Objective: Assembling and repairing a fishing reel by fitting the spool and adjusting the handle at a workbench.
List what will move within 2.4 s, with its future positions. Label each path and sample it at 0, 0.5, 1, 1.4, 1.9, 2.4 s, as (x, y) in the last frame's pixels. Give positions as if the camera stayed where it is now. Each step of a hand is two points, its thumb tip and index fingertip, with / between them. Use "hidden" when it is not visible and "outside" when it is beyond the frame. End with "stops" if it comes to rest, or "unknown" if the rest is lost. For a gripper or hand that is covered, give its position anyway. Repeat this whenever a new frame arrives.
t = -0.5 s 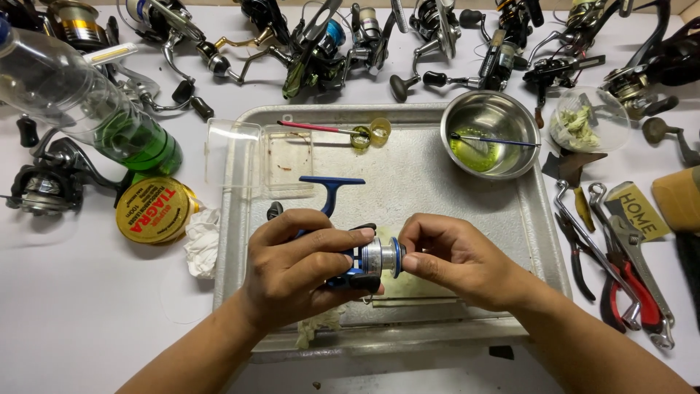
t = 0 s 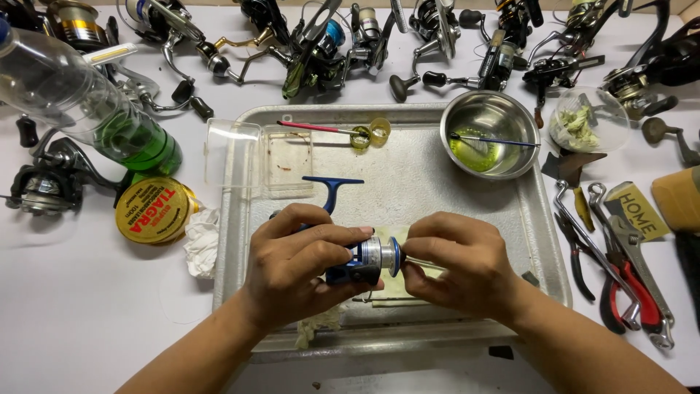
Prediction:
right hand: (402, 258)/(406, 249) (407, 264)/(410, 257) (398, 262)/(403, 263) (405, 246)/(411, 254) (399, 252)/(404, 264) (404, 252)/(403, 253)

